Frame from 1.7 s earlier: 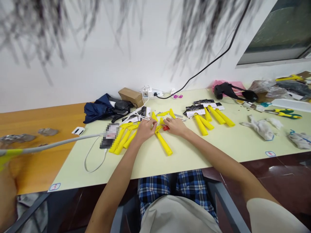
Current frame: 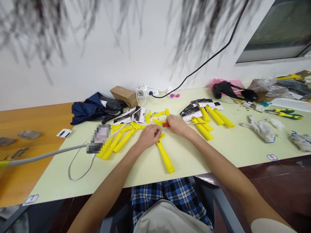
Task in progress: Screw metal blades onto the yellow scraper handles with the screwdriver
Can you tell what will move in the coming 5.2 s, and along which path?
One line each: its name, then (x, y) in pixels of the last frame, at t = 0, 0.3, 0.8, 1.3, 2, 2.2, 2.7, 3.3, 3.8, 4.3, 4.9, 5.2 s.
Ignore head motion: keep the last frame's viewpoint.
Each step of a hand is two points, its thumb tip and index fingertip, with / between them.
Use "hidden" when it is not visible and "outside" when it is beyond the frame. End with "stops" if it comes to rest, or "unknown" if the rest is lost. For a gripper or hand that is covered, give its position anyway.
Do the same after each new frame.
yellow scraper handle: (164, 155) (163, 152) (163, 152) (163, 152) (163, 152) (166, 148) (165, 125) (165, 121) (162, 123) (163, 125) (168, 136) (167, 137)
yellow scraper clamp plate: (158, 122) (158, 123) (154, 121) (144, 119) (143, 118) (145, 117) (146, 119) (147, 121) (152, 122) (153, 121) (159, 119) (159, 119)
left hand: (161, 131)/(159, 134) (159, 127)/(155, 127) (153, 122)/(154, 122) (147, 116)/(143, 115) (147, 115)/(146, 121) (150, 117)/(149, 116) (146, 116)/(145, 111) (149, 116)/(149, 118) (153, 119)/(152, 117) (153, 119)/(151, 116) (157, 123)/(157, 118) (158, 124)/(158, 118)
right hand: (170, 124)/(168, 122) (170, 121)/(167, 121) (162, 126)/(161, 119) (163, 133)/(163, 126) (153, 150)/(155, 135) (159, 145)/(155, 135) (162, 125)/(160, 113) (164, 122)/(160, 113) (161, 124)/(159, 119) (160, 126)/(159, 120) (156, 126)/(157, 126) (156, 126)/(159, 129)

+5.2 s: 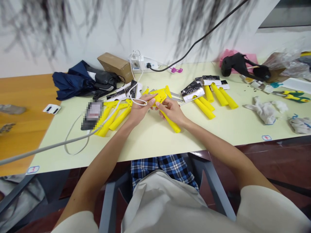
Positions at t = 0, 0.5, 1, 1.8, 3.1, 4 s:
left hand: (157, 101)/(158, 95) (158, 103)/(155, 96) (156, 104)/(155, 97) (159, 108)/(157, 100) (155, 104)/(159, 98) (154, 104)/(154, 104)
right hand: (155, 103)/(158, 107) (156, 101)/(159, 105) (158, 102)/(159, 107) (160, 98)/(160, 110) (158, 102)/(161, 110) (163, 98)/(164, 107)

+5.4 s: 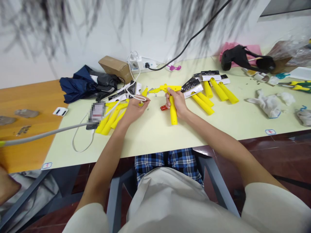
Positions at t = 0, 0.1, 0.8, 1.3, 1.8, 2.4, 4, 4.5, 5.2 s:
yellow scraper handle: (173, 106) (172, 106) (172, 107) (172, 108) (172, 109) (168, 117) (174, 104) (175, 105) (174, 107)
yellow scraper clamp plate: (171, 88) (170, 88) (169, 89) (168, 89) (167, 90) (160, 99) (174, 87) (175, 87) (172, 89)
left hand: (148, 102)/(149, 102) (148, 101)/(149, 100) (147, 96)/(148, 95) (147, 96)/(147, 96) (148, 95)/(149, 96) (151, 101)/(152, 101) (148, 93)/(152, 94) (155, 95)/(155, 93) (155, 93)/(152, 93)
right hand: (165, 84)/(169, 95) (165, 84)/(169, 95) (164, 86)/(167, 97) (162, 88)/(166, 98) (162, 89)/(166, 99) (153, 101)/(158, 107) (170, 86)/(174, 92) (170, 87)/(173, 92) (166, 89)/(169, 94)

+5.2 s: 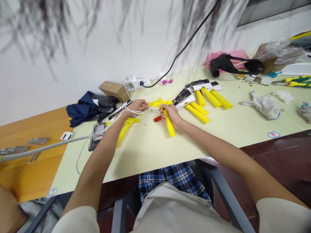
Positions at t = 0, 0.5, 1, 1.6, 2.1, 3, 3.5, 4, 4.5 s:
yellow scraper handle: (168, 120) (162, 134) (164, 134) (162, 130) (163, 130) (163, 134) (166, 133) stops
yellow scraper clamp plate: (163, 104) (150, 122) (150, 122) (152, 117) (153, 113) (153, 119) (157, 115) stops
left hand: (150, 108)/(147, 108) (153, 119)/(150, 121) (149, 123)/(154, 121) (149, 115)/(150, 116) (150, 116)/(148, 116) (150, 115)/(148, 122) (150, 116)/(149, 121) (150, 118)/(149, 120) (150, 119)/(150, 120)
right hand: (158, 105)/(162, 109) (146, 126)/(151, 130) (149, 128)/(152, 129) (151, 109)/(152, 120) (155, 108)/(153, 116) (150, 115)/(152, 123) (158, 120)/(163, 122) (158, 121)/(163, 122) (156, 105)/(160, 122)

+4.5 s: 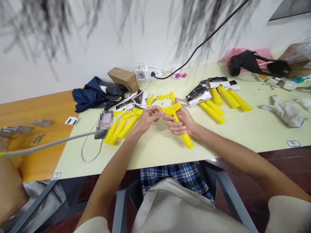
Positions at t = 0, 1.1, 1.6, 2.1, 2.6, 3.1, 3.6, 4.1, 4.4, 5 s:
yellow scraper handle: (180, 127) (178, 128) (172, 126) (172, 126) (174, 122) stops
yellow scraper clamp plate: (171, 109) (168, 113) (162, 110) (162, 110) (164, 105) (164, 106) (163, 108) (165, 107) stops
left hand: (165, 112)/(162, 113) (164, 112)/(162, 113) (157, 101)/(159, 107) (162, 108)/(158, 113) (156, 110)/(158, 103) (154, 101)/(154, 103) (153, 100)/(153, 100) (161, 105)/(159, 104) (159, 104)/(158, 104) (165, 110)/(163, 109)
right hand: (172, 98)/(175, 117) (163, 106)/(169, 116) (161, 112)/(163, 115) (160, 110)/(164, 114) (165, 106)/(167, 109) (164, 107)/(166, 111) stops

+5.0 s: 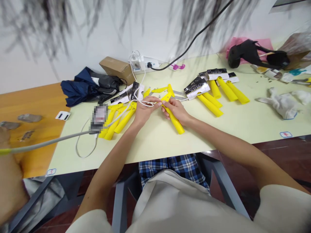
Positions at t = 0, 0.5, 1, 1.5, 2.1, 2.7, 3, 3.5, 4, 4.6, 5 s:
yellow scraper handle: (173, 116) (173, 117) (173, 116) (174, 116) (173, 117) (174, 116) (175, 120) (174, 123) stops
yellow scraper clamp plate: (164, 99) (165, 98) (166, 98) (165, 98) (165, 99) (165, 99) (163, 102) (158, 111) stops
left hand: (163, 103)/(160, 102) (162, 104)/(160, 102) (162, 103)/(160, 102) (161, 103)/(159, 103) (161, 105)/(156, 101) (153, 111)/(151, 110) (155, 102)/(154, 104) (163, 104)/(158, 104) (165, 107)/(162, 105) stops
right hand: (160, 100)/(164, 106) (160, 100)/(164, 105) (161, 99)/(165, 104) (160, 99)/(165, 104) (159, 101)/(166, 106) (160, 101)/(165, 103) (158, 107)/(164, 108) (154, 118)/(161, 117) stops

